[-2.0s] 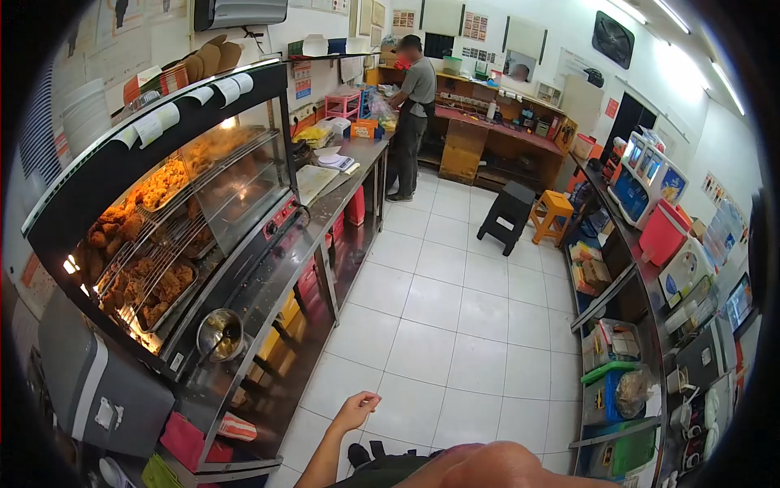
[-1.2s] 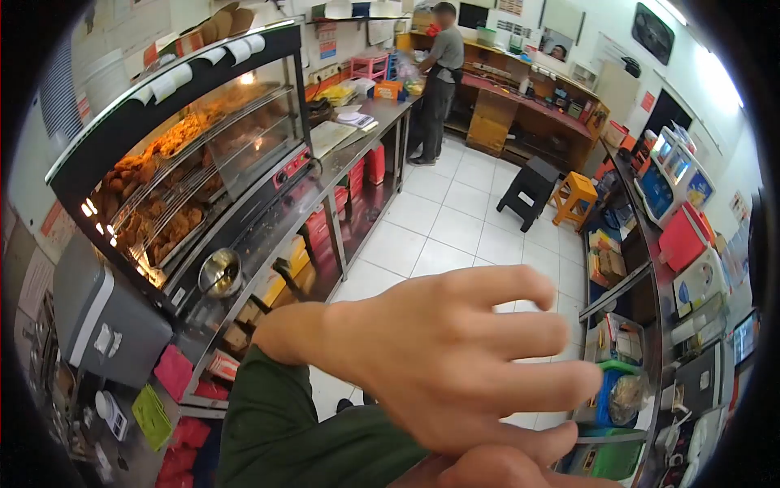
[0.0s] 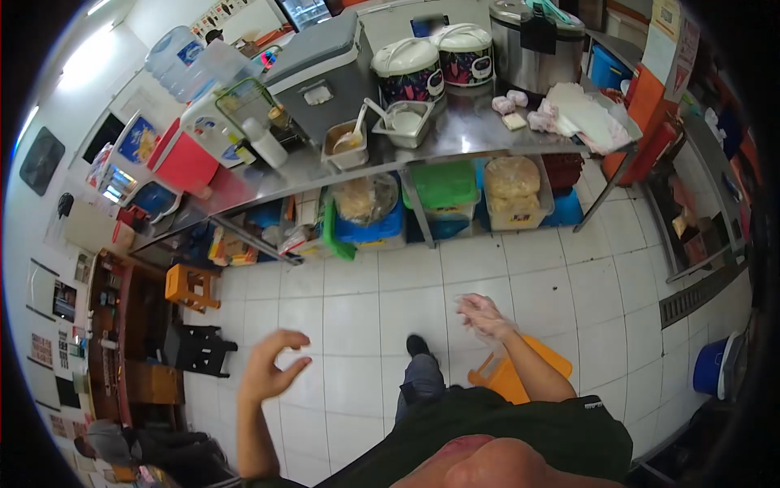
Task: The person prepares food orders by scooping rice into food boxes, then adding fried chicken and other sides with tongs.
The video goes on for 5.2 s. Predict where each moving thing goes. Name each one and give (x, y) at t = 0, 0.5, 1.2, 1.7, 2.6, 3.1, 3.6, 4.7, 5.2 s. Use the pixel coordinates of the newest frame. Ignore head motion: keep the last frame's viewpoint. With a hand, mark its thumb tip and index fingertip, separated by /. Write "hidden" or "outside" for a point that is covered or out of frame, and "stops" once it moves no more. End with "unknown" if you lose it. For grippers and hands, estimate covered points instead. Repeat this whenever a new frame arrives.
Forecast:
gray cooler lid: (311, 51) (307, 38) (255, 47) (247, 48) (239, 44) (280, 30) hidden hidden hidden
white rice ball: hidden hidden hidden hidden hidden (335, 26) (259, 407) (183, 477) outside
white rice ball: hidden hidden hidden hidden hidden (340, 35) (238, 397) (171, 436) (155, 480)
left hand: (309, 359)/(306, 344) (352, 57)/(355, 44) (251, 12)/(252, 11) (222, 29)/(224, 28) (228, 17)/(234, 16) (309, 12)/(310, 11) (362, 351)/(375, 354) (181, 482)/(182, 476) outside
right hand: (461, 304)/(460, 303) (430, 152)/(428, 151) (326, 29)/(326, 30) (337, 80)/(344, 74) (320, 86)/(311, 86) (331, 28)/(339, 27) (243, 409)/(259, 415) (171, 434)/(177, 436) (157, 480)/(159, 476)

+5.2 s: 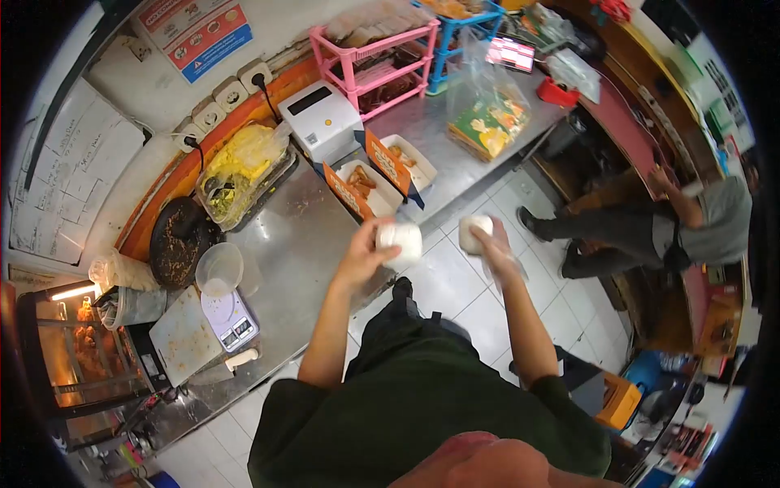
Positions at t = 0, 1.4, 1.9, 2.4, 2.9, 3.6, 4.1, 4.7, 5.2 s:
white rice ball: (400, 242) (376, 188) (371, 198) stops
white rice ball: (475, 233) (408, 146) (403, 156) hidden hidden hidden hidden hidden hidden
white order receipt: hidden hidden hidden hidden hidden hidden hidden (123, 464) (137, 419)
green sauce packet: hidden hidden hidden hidden hidden hidden (80, 304) (250, 327) (425, 249)
green sauce packet: hidden hidden hidden hidden hidden hidden (92, 303) (282, 347) (441, 268)
left hand: (399, 250)/(393, 221) (390, 188)/(361, 181) (389, 181)/(374, 182) (387, 392)/(381, 389) (160, 475)/(153, 464) unknown
right hand: (473, 227)/(483, 218) (415, 156)/(400, 148) (422, 116)/(415, 110) (306, 310)/(294, 307) (116, 325)/(114, 322) (91, 306)/(93, 303) (79, 298)/(81, 295) (253, 331)/(258, 321) (441, 241)/(438, 241)

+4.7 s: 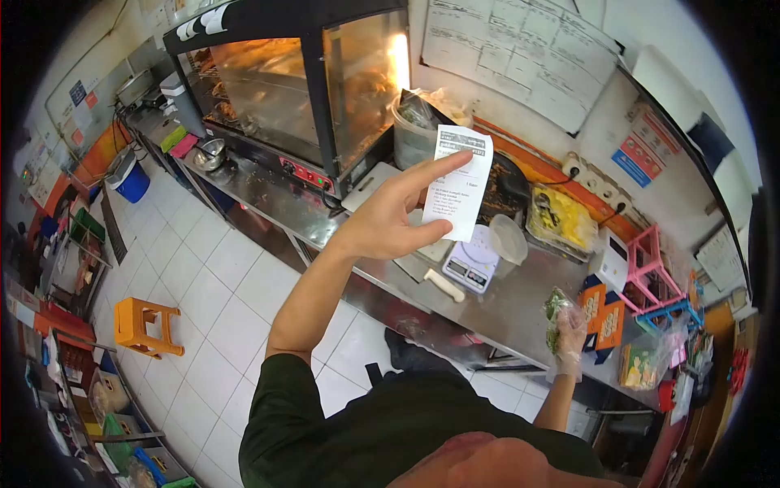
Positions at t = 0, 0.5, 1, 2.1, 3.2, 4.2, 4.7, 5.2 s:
white order receipt: (458, 183) (610, 262) (643, 319) (599, 331) (489, 233) (488, 232) (490, 234) (491, 238)
green sauce packet: (557, 305) (608, 379) (603, 361) hidden hidden hidden hidden hidden
green sauce packet: (553, 335) (607, 394) hidden hidden hidden hidden hidden hidden
black scoop: hidden hidden hidden hidden (547, 197) (560, 207) (552, 208) (546, 210)
left hand: (448, 225)/(468, 155) (592, 296)/(619, 244) (633, 339)/(646, 306) (596, 350)/(600, 315) (491, 253)/(487, 221) (488, 248)/(487, 222) (489, 251)/(491, 223) (490, 254)/(492, 226)
right hand: (562, 310)/(563, 309) (623, 383)/(620, 382) (621, 350)/(623, 345) (601, 317)/(597, 314) (548, 206)/(552, 205) (547, 213)/(559, 206) (551, 214)/(552, 209) (545, 214)/(551, 214)

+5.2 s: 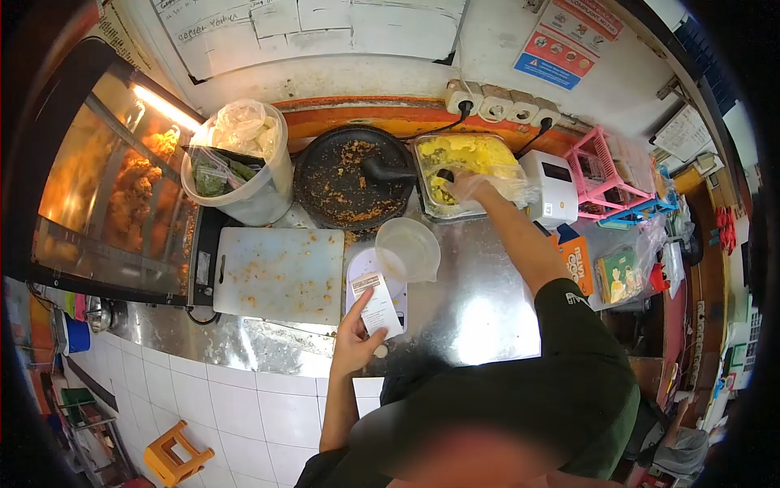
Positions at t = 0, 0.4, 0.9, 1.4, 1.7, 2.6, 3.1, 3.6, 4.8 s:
white order receipt: (377, 307) (375, 309) (374, 309) (424, 292) (517, 294) (534, 348) (529, 344) (458, 338) (369, 306)
black scoop: (445, 176) (440, 175) (506, 220) (570, 272) (602, 302) (586, 294) (638, 277) hidden (443, 153)
left hand: (385, 331)/(371, 289) (383, 333)/(369, 291) (382, 333)/(368, 292) (422, 302)/(434, 259) (508, 313)/(527, 273) (538, 370)/(529, 334) (530, 363)/(525, 327) (465, 360)/(449, 322) (377, 327)/(359, 288)
right hand: (446, 185)/(454, 175) (438, 181)/(442, 170) (446, 167)/(448, 167) (497, 212)/(488, 219) (564, 279)/(562, 274) (554, 299)/(552, 282) (598, 271)/(589, 258) (452, 193)/(453, 182) (443, 170)/(441, 157)

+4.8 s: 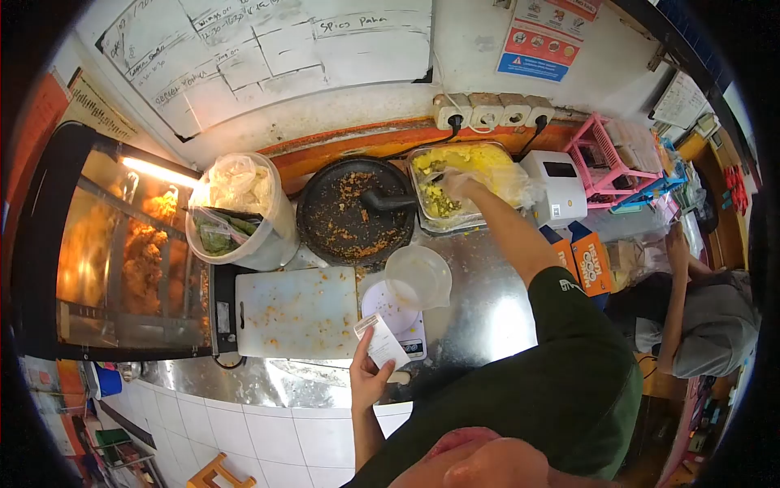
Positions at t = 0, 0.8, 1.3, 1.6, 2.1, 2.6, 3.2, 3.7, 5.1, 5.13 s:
white order receipt: (383, 343) (382, 349) (417, 348) (474, 345) (559, 341) (558, 353) (502, 350) (602, 278) (608, 310) (608, 310)
black scoop: (438, 178) (433, 203) (527, 199) (633, 264) (588, 284) (587, 285) (462, 189) stops
left hand: (393, 361)/(372, 327) (393, 367)/(372, 331) (419, 367)/(403, 329) (481, 363)/(475, 322) (566, 360)/(562, 322) (564, 370)/(557, 336) (507, 372)/(500, 334) (605, 312)/(613, 262) (615, 328)/(608, 296) (614, 328)/(608, 296)
right hand: (443, 190)/(440, 176) (438, 215)/(431, 193) (544, 210)/(535, 191) (642, 274)/(640, 261) (604, 296)/(607, 279) (602, 299)/(602, 281) (494, 213)/(488, 186) (623, 257)/(617, 236) (628, 151)/(629, 150) (628, 150)/(629, 150)

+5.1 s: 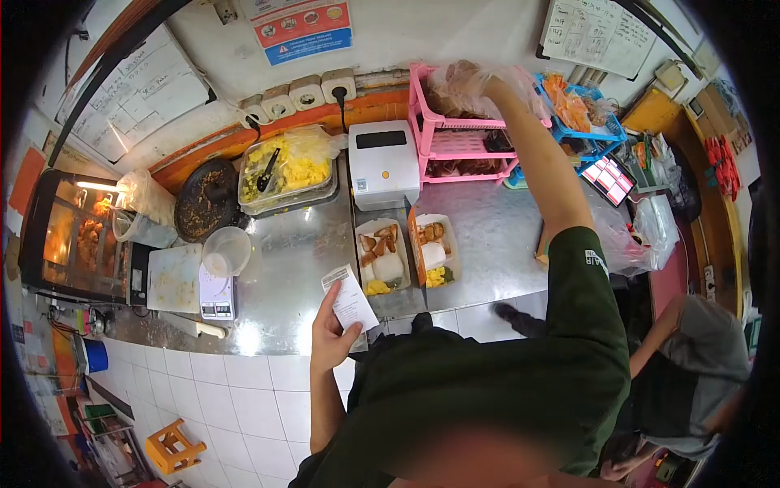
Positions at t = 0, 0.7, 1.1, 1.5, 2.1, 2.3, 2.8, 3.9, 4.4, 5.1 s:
white rice ball: (388, 266) (388, 266) (388, 266) (388, 266) (388, 266) (388, 266) (388, 266) (388, 266) (400, 262) (463, 250)
white rice ball: (433, 254) (433, 254) (433, 254) (433, 254) (433, 254) (433, 254) (433, 254) (485, 244) (499, 243) (499, 243)
white order receipt: (350, 299) (334, 298) (336, 299) (336, 301) (329, 314) (338, 320) (436, 329) (474, 294) stops
brown sauce packet: hidden hidden (466, 168) (445, 275) (446, 273) (446, 272) (446, 272) (492, 263) (516, 256) (516, 256)
brown sauce packet: hidden hidden (476, 178) (465, 255) (390, 279) (384, 280) (384, 280) (384, 280) (394, 278) (459, 265)
orange paper food box: (381, 257) (381, 257) (381, 257) (381, 257) (381, 257) (381, 257) (381, 257) (381, 257) (392, 253) (455, 243)
orange paper food box: (434, 250) (434, 250) (434, 250) (434, 250) (434, 250) (434, 250) (434, 250) (481, 244) (491, 242) (491, 242)
left hand: (359, 325)/(338, 281) (342, 323)/(323, 279) (343, 323)/(326, 279) (343, 321)/(328, 279) (335, 332)/(316, 293) (342, 337)/(325, 299) (429, 346)/(444, 309) (481, 318)/(485, 306) (384, 259)/(383, 246) (435, 305)/(438, 298)
right hand: (442, 93)/(455, 94) (456, 77)/(454, 70) (477, 136)/(477, 139) (471, 231)/(472, 225) (392, 267)/(388, 258) (420, 258)/(413, 249) (457, 283)/(455, 278) (492, 282)/(492, 277) (498, 280)/(501, 275) (514, 278)/(514, 272)

